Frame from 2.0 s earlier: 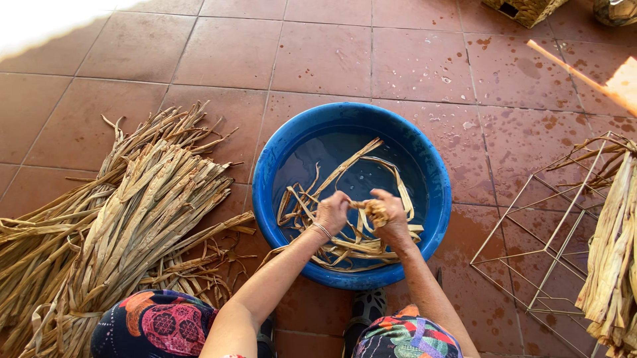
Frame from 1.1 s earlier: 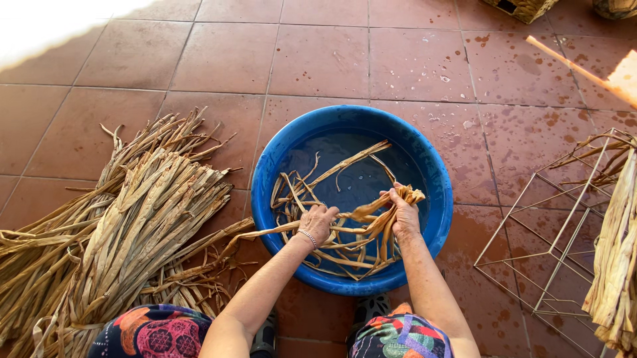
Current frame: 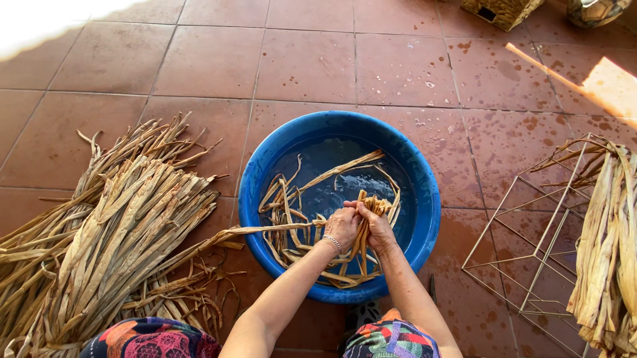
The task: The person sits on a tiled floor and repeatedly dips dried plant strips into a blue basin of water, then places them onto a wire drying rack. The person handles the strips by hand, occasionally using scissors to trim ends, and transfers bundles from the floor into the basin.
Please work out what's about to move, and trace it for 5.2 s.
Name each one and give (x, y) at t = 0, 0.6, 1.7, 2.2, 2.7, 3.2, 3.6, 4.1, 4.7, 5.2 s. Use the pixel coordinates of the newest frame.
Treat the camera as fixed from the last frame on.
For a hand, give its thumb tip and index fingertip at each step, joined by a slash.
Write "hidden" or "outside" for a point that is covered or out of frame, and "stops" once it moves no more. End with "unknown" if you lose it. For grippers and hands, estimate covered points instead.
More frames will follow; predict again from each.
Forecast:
small bunch of wet plant strips: (362, 231) (393, 229) (406, 219) (421, 212) (429, 220) (341, 233) (353, 234) (377, 240) (378, 238) (379, 247)
left hand: (358, 214)/(354, 217) (387, 237)/(381, 235) (369, 281)/(359, 287) (335, 316)/(330, 315) (289, 259)/(294, 256) (321, 256)/(326, 230) (319, 208)/(327, 206) (324, 189)/(320, 188) (349, 217)/(347, 203) (377, 216)/(370, 219)
right hand: (360, 203)/(351, 204) (419, 185)/(420, 188) (465, 185)/(470, 191) (487, 182)/(491, 190) (512, 183)/(509, 190) (341, 221)/(342, 215) (356, 210)/(360, 205) (363, 206)/(371, 198) (384, 198)/(385, 195) (379, 204)/(375, 203)

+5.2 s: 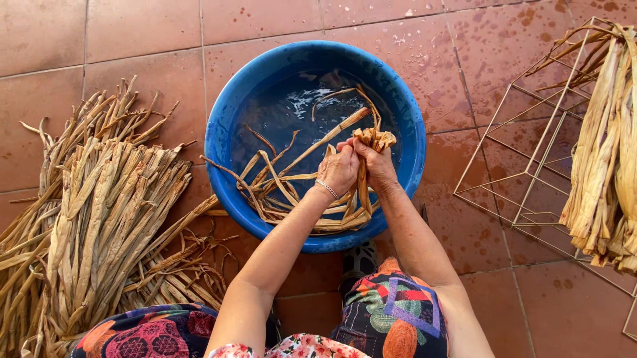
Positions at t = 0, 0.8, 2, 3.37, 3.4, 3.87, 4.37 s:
small bunch of wet plant strips: (362, 184) (400, 169) (351, 179) (344, 194) (342, 193) (337, 204) (352, 194)
left hand: (356, 153)/(351, 157) (353, 204)/(349, 206) (311, 161)/(310, 155) (333, 159)/(335, 151) (331, 159)/(333, 153) (327, 157)/(332, 173) (344, 180)/(342, 189)
right hand: (355, 139)/(351, 139) (477, 90)/(473, 98) (330, 157)/(328, 153) (343, 146)/(343, 140) (342, 147)/(342, 142) (336, 156)/(328, 153) (377, 121)/(375, 121)

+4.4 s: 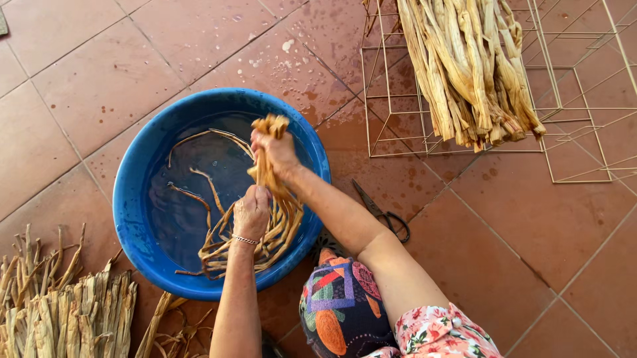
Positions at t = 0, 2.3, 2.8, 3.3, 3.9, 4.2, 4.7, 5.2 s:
small bunch of wet plant strips: (277, 199) hidden hidden hidden (589, 34) (564, 60) (607, 65) (607, 65)
left hand: (261, 192)/(266, 200) (222, 226)/(219, 218) (242, 241)/(242, 232) (273, 233)/(272, 224) (278, 239)/(279, 232) (277, 239)/(277, 233) (284, 239)/(284, 232) (275, 244)/(275, 237)

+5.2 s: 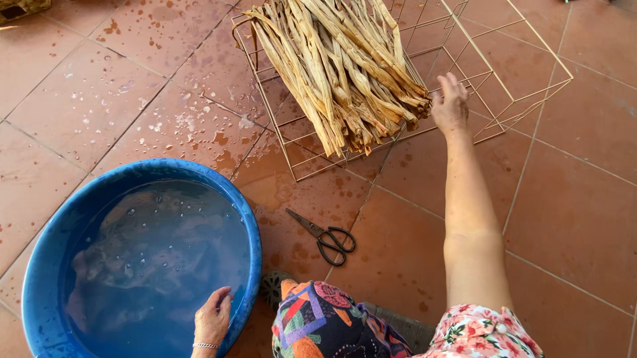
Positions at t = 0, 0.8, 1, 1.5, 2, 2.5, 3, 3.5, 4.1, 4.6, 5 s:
wire drying rack: (343, 107) (332, 108) (324, 105) (322, 114) (320, 106) (271, 132) stops
stack of soaked plant strips: (333, 75) (307, 66) (280, 64) (252, 72) (243, 59) (172, 93) stops
left hand: (229, 296)/(228, 289) (236, 295)/(235, 287) (233, 294)/(232, 286) (233, 288)/(233, 281) (226, 288)/(226, 280) (217, 281)/(214, 273) outside outside outside outside outside
right hand: (435, 89)/(436, 75) (369, 116)/(372, 118) (321, 128)/(326, 129) (295, 126)/(294, 125) (258, 113)/(261, 107) (224, 116)/(208, 103) (221, 241)/(208, 237) (178, 211)/(164, 207) (182, 229)/(173, 223) (205, 218)/(196, 212) (202, 226)/(192, 221)

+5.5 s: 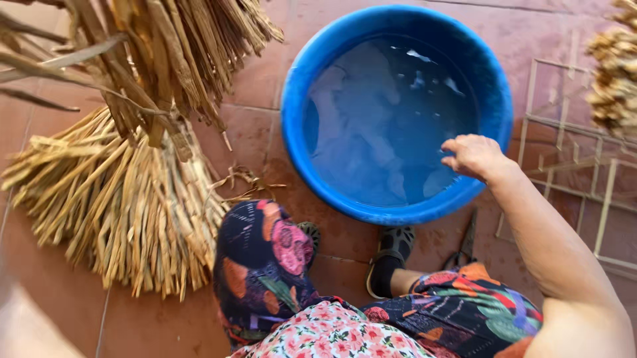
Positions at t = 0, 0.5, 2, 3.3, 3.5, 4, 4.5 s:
large bundle of dried plant strips: (164, 55) hidden (330, 119) (351, 105) (350, 104) (347, 96) (361, 78)
long dried binding strip: (116, 219) (116, 219) (116, 219) (304, 141) (326, 152) (312, 161) (315, 133)
right hand: (444, 163)/(445, 149) (489, 148)/(485, 128) (404, 143)/(400, 124) (302, 131)/(309, 138) (318, 128)/(324, 131) (305, 122)/(308, 132) (339, 80)/(335, 86)

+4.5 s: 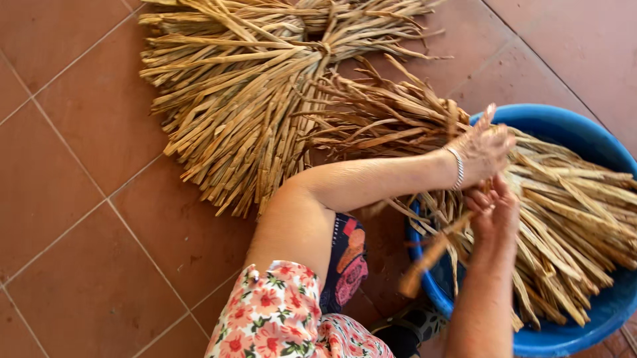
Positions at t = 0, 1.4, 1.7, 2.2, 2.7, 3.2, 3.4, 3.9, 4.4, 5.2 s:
large bundle of dried plant strips: (513, 184) (469, 196) (466, 194) (487, 201) (452, 194) (457, 198) (453, 197) (441, 212) (568, 176) (501, 177)
long dried binding strip: (460, 224) (591, 189) (500, 142) (471, 104) (431, 48) (563, 130) stops
single tan plant strip: (498, 326) (498, 326) (498, 326) (498, 326) (498, 326) (498, 326) (498, 326) hidden hidden (498, 283)
left hand: (472, 159)/(491, 147) (458, 178)/(467, 178) (468, 168)/(451, 156) (477, 93)/(466, 101) (399, 35)/outside (535, 176)/(525, 156) (533, 173)/(512, 149) (507, 208)/(461, 197) outside (473, 264)/(499, 264)
right hand: (497, 174)/(488, 175) (511, 171)/(506, 178) (520, 195)/(524, 189) (435, 171)/(458, 163) (438, 242)/(419, 252) (477, 283)/(443, 254) (494, 280)/(464, 245) (499, 268)/(488, 241) (599, 245)/(594, 216) (492, 280)/(482, 275)

